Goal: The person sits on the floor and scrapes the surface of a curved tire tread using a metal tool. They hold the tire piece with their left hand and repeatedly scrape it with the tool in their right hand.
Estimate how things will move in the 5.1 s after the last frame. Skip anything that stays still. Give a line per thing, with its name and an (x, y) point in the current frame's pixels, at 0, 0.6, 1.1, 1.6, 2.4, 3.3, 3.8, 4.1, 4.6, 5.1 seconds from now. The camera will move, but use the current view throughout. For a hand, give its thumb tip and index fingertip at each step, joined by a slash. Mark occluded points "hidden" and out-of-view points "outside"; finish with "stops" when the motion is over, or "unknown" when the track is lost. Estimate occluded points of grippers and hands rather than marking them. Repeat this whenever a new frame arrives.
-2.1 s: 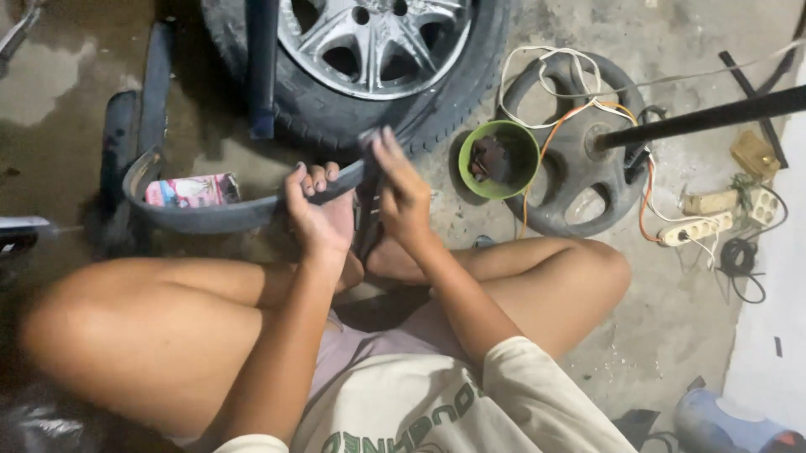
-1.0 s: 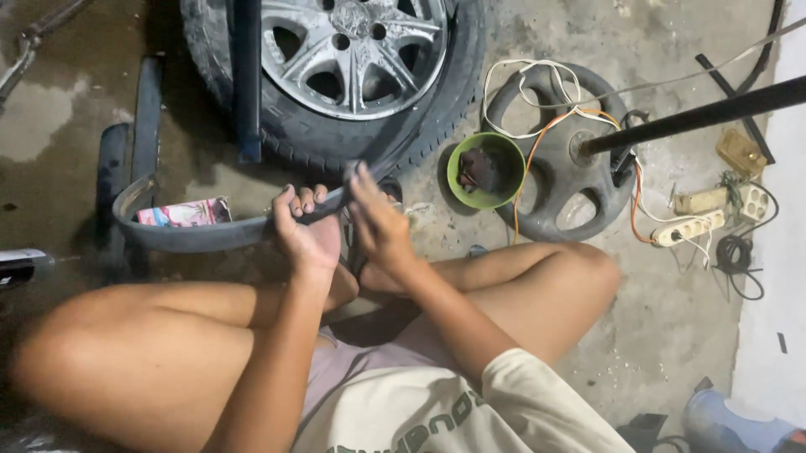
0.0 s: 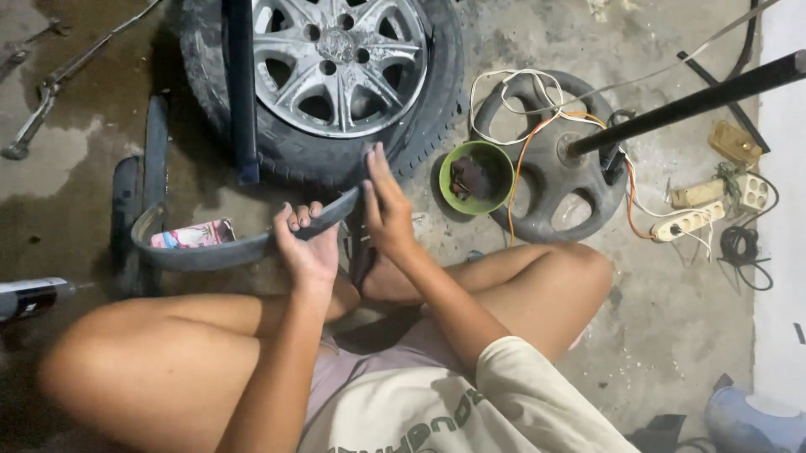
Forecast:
folded sandpaper piece: (370, 156) (369, 157) (352, 174) (332, 207) (365, 154) (377, 152) (335, 208) (335, 203) (381, 150) (330, 208)
right hand: (366, 183)/(367, 153) (364, 187)/(367, 155) (354, 202)/(352, 173) (337, 238)/(331, 212) (371, 172)/(367, 149) (384, 164)/(378, 146) (345, 230)/(336, 212) (343, 231)/(333, 208) (384, 167)/(380, 147) (341, 228)/(336, 213)

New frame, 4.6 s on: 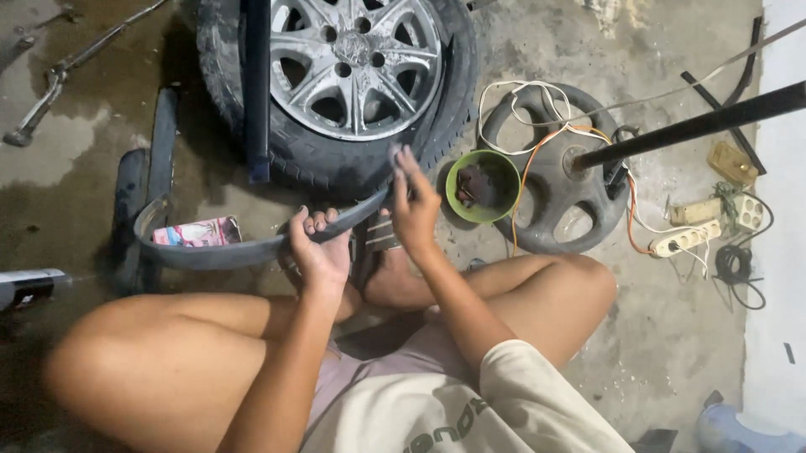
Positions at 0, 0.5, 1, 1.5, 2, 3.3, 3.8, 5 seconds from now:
folded sandpaper piece: (397, 156) (343, 211) (370, 178) (368, 217) (399, 197) (403, 187) (380, 186) (348, 211)
left hand: (305, 205)/(308, 235) (298, 205)/(304, 233) (296, 203)/(303, 234) (287, 206)/(295, 237) (283, 202)/(293, 233) (285, 200)/(296, 228) (289, 201)/(299, 231) (289, 209)/(299, 240)
right hand: (399, 172)/(397, 152) (353, 231)/(349, 216) (373, 197)/(370, 178) (378, 232)/(373, 216) (426, 183)/(395, 176) (415, 196)/(405, 183) (380, 218)/(379, 194) (357, 250)/(347, 215)

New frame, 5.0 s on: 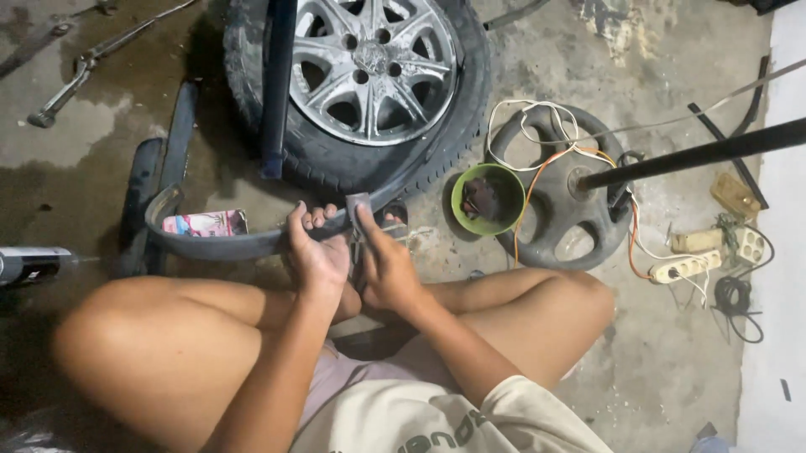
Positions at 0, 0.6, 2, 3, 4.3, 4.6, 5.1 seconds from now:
curved gray trim strip: (281, 240) (283, 237) (278, 240) (286, 238) (260, 216) (242, 198) (270, 217)
folded sandpaper piece: (358, 206) (377, 183) (366, 193) (378, 176) (349, 209) (355, 205) (355, 216)
left hand: (300, 199)/(307, 231) (302, 198)/(309, 228) (303, 201)/(304, 228) (317, 189)/(328, 194) (285, 188)/(274, 195) (255, 186)/(275, 206) (298, 193)/(293, 212)
right hand: (363, 245)/(356, 209) (388, 215)/(380, 174) (371, 225)/(363, 189) (376, 205)/(382, 171) (358, 230)/(352, 202) (364, 227)/(359, 199) (349, 246)/(354, 209)

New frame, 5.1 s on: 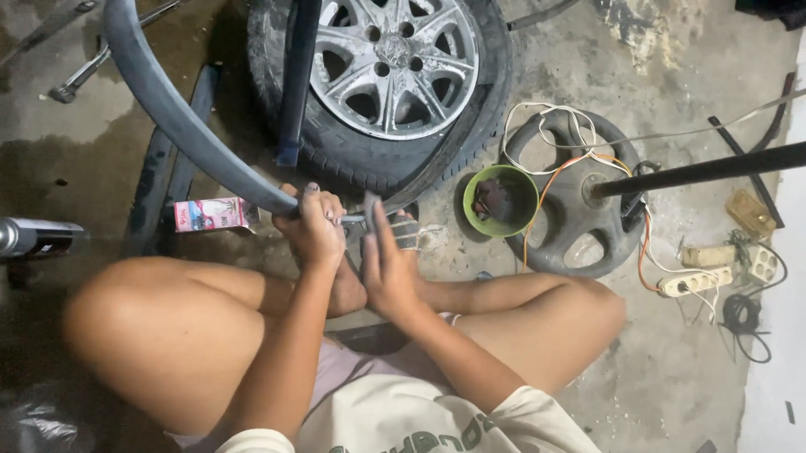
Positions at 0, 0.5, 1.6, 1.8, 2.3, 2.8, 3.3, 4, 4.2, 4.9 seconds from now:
curved gray trim strip: (286, 205) (286, 205) (279, 207) (286, 206) (286, 208) (281, 207) (278, 206) (265, 207) (270, 206) (283, 206)
folded sandpaper piece: (370, 209) (375, 203) (359, 214) (370, 204) (372, 200) (374, 203) (370, 213) (394, 210) stops
left hand: (314, 183)/(308, 201) (311, 184)/(308, 199) (303, 185)/(296, 198) (309, 183)/(305, 197) (306, 183)/(313, 203) (303, 186)/(290, 189) (298, 184)/(306, 207) (282, 180)/(294, 207) (289, 183)/(292, 206) (304, 185)/(290, 192)
right hand: (362, 238)/(370, 201) (387, 200)/(395, 163) (360, 241)/(366, 193) (380, 210)/(384, 173) (374, 226)/(375, 189) (371, 230)/(377, 194) (364, 247)/(373, 207) (405, 213)/(401, 188) (407, 214)/(394, 192) (381, 229)/(387, 191)

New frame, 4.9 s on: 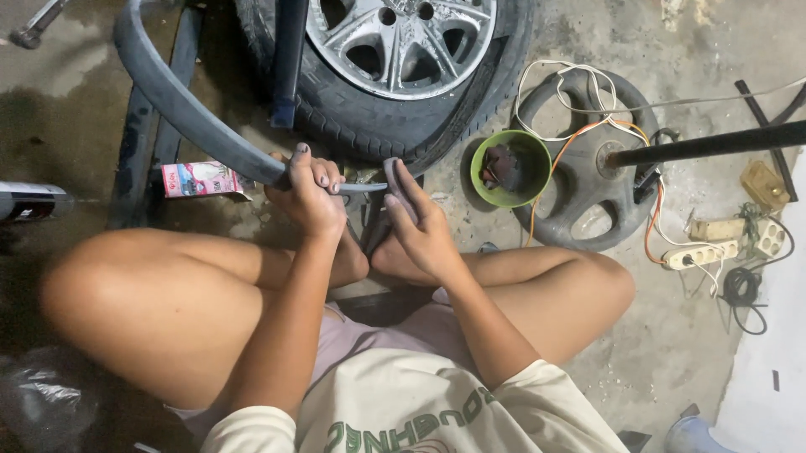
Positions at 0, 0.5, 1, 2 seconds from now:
folded sandpaper piece: (395, 182) (379, 180) (372, 183) (370, 182)
left hand: (301, 150)/(285, 158) (300, 149)/(301, 167) (300, 149)/(296, 162) (287, 147)/(301, 168)
right hand: (385, 201)/(392, 159) (374, 211)/(382, 165) (375, 217)/(377, 177) (366, 208)/(374, 163)

